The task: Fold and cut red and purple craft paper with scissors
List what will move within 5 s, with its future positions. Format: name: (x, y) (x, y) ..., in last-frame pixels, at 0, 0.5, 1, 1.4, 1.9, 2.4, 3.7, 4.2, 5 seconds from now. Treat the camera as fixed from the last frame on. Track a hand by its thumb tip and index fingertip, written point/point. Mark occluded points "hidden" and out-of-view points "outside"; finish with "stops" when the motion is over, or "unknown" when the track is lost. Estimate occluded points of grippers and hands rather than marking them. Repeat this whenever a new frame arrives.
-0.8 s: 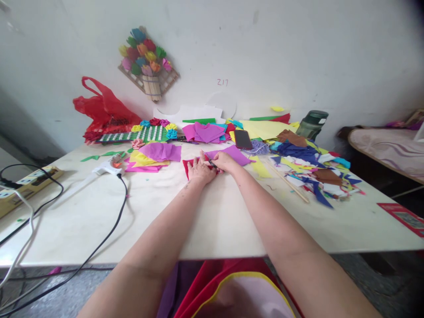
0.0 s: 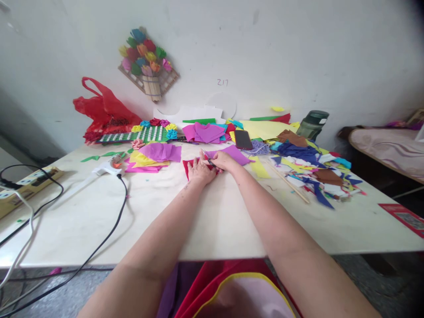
red craft paper: (191, 169) (190, 169) (189, 169) (190, 169) (190, 169) (190, 169) (200, 168) stops
left hand: (217, 167)/(208, 154) (216, 167)/(203, 152) (216, 167)/(202, 151) (216, 167)/(202, 151) (216, 167)/(203, 151) (217, 167)/(202, 151) (251, 174)/(255, 164) (258, 184)/(265, 172) (194, 153)/(184, 151)
right hand: (203, 161)/(213, 168) (207, 163)/(213, 166) (211, 162)/(214, 167) (211, 161)/(213, 162) (208, 161)/(212, 163) (209, 161)/(211, 162) (229, 154)/(221, 148) (234, 158)/(237, 144) (229, 154)/(234, 152)

